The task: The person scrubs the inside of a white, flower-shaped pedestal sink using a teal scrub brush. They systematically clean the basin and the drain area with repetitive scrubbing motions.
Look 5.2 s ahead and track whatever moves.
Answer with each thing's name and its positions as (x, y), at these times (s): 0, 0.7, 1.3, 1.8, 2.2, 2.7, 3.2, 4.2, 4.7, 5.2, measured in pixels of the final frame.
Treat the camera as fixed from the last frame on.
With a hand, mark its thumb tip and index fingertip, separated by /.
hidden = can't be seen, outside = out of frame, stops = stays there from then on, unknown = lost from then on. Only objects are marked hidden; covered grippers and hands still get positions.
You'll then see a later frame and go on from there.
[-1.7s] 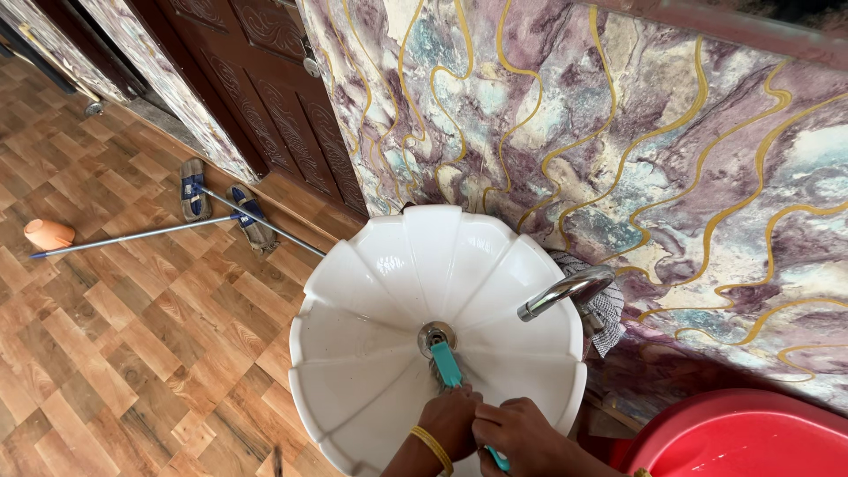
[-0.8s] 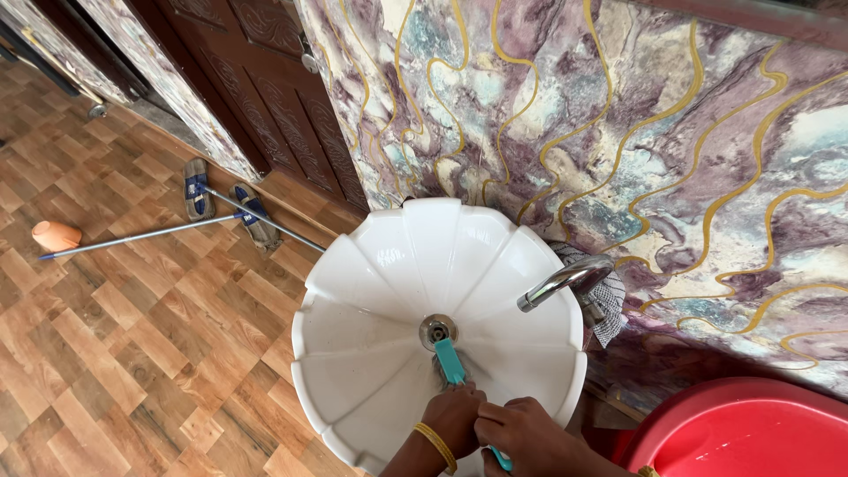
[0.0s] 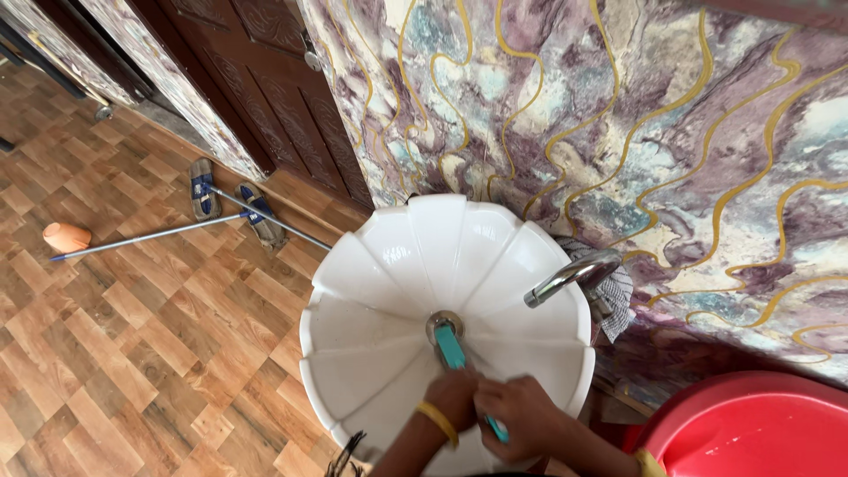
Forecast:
teal scrub brush: (460, 370) (445, 348) (454, 374) (453, 381) (449, 381) (457, 377) (457, 375) (453, 354) (453, 359) (443, 357)
left hand: (477, 400)/(474, 389) (470, 380)/(465, 375) (473, 407)/(468, 404) (468, 416)/(467, 412) (470, 414)/(463, 407) (473, 413)/(469, 403) (478, 408)/(472, 391) (475, 384)/(470, 373) (475, 389)/(470, 374) (469, 389)/(459, 373)
right hand: (488, 431)/(494, 419) (473, 399)/(477, 390) (481, 430)/(484, 420) (482, 445)/(486, 433) (481, 444)/(485, 434) (481, 450)/(485, 437) (486, 447)/(491, 437) (482, 421)/(485, 407) (482, 427)/(486, 414) (477, 419)/(478, 408)

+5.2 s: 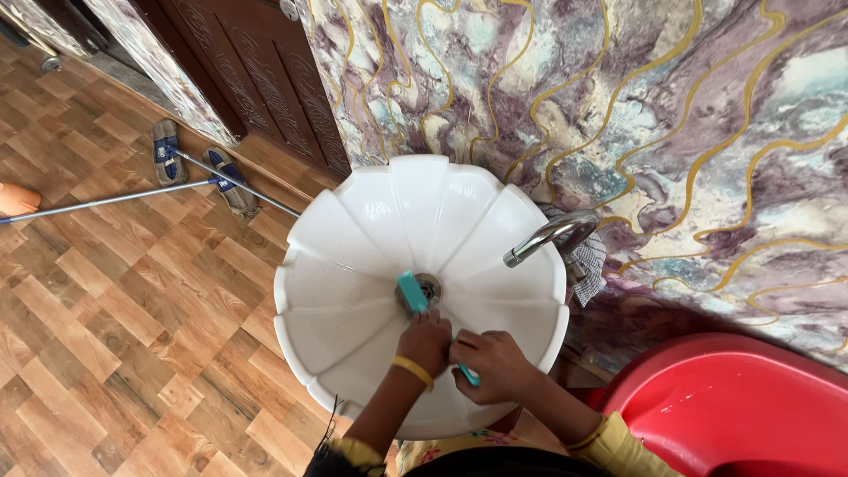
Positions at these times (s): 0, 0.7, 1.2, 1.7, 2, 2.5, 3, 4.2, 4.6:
teal scrub brush: (425, 315) (432, 337) (434, 337) (442, 325) (448, 335) (445, 342) (437, 332) (444, 326) (434, 318)
left hand: (451, 348)/(441, 333) (452, 387)/(448, 346) (459, 379)/(453, 343) (463, 377)/(467, 341) (469, 379)/(468, 346) (461, 387)/(467, 356) (454, 380)/(458, 348) (457, 365)/(466, 337) (454, 356)/(453, 334)
right hand: (458, 373)/(459, 362) (472, 421)/(453, 398) (479, 420)/(455, 399) (472, 393)/(458, 372) (478, 415)/(469, 388) (486, 436)/(468, 409) (467, 429)/(449, 402) (476, 410)/(465, 378) (467, 389)/(457, 368)

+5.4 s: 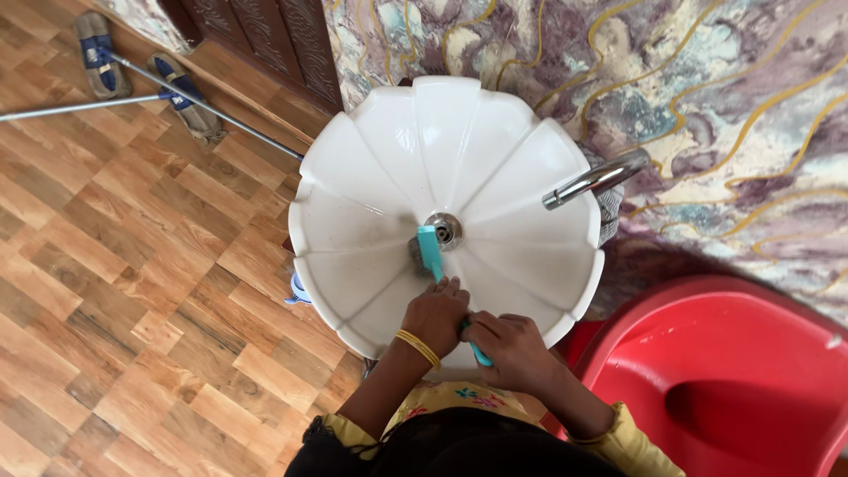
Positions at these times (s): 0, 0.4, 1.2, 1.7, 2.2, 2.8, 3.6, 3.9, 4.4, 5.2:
teal scrub brush: (440, 278) (427, 272) (396, 267) (392, 258) (378, 251) (418, 254) (452, 272) (475, 316) (478, 305) (462, 297)
left hand: (464, 322)/(461, 306) (436, 312)/(445, 295) (414, 321)/(409, 306) (420, 306)/(413, 295) (407, 300)/(399, 290) (415, 294)/(431, 283) (457, 323)/(465, 302) (476, 376)/(483, 341) (491, 348)/(490, 322) (476, 337)/(473, 317)
right hand: (479, 360)/(467, 340) (435, 352)/(428, 332) (422, 355)/(410, 332) (428, 337)/(413, 320) (403, 331)/(389, 311) (403, 321)/(399, 306) (457, 357)/(450, 334) (490, 394)/(485, 374) (514, 383)/(505, 365) (501, 382)/(496, 359)

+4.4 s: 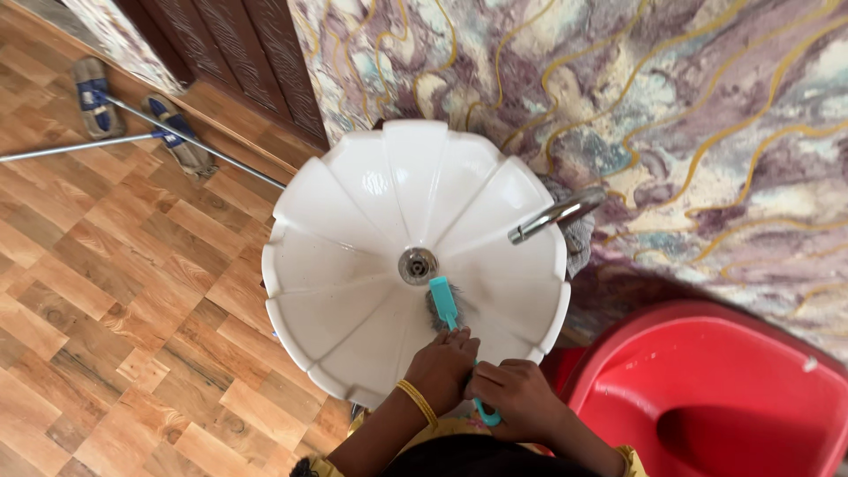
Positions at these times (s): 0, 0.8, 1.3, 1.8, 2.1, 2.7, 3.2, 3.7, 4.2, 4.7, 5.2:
teal scrub brush: (453, 330) (437, 322) (434, 333) (424, 323) (418, 313) (420, 290) (418, 288) (421, 301) (418, 306) stops
left hand: (468, 372)/(468, 345) (454, 361)/(452, 340) (447, 370)/(452, 343) (438, 362)/(443, 335) (435, 357)/(439, 332) (428, 336)/(444, 302) (433, 333)/(446, 310) (438, 344)/(449, 327) (427, 348)/(439, 326) (436, 353)/(437, 338) (432, 350)/(433, 332)
right hand: (487, 408)/(476, 391) (473, 409)/(467, 385) (455, 421)/(448, 394) (430, 421)/(429, 391) (430, 408)/(427, 379) (418, 373)/(418, 343) (422, 356)/(429, 336) (435, 366)/(443, 353) (420, 377)/(418, 357) (428, 387)/(426, 366) (425, 384)/(424, 365)

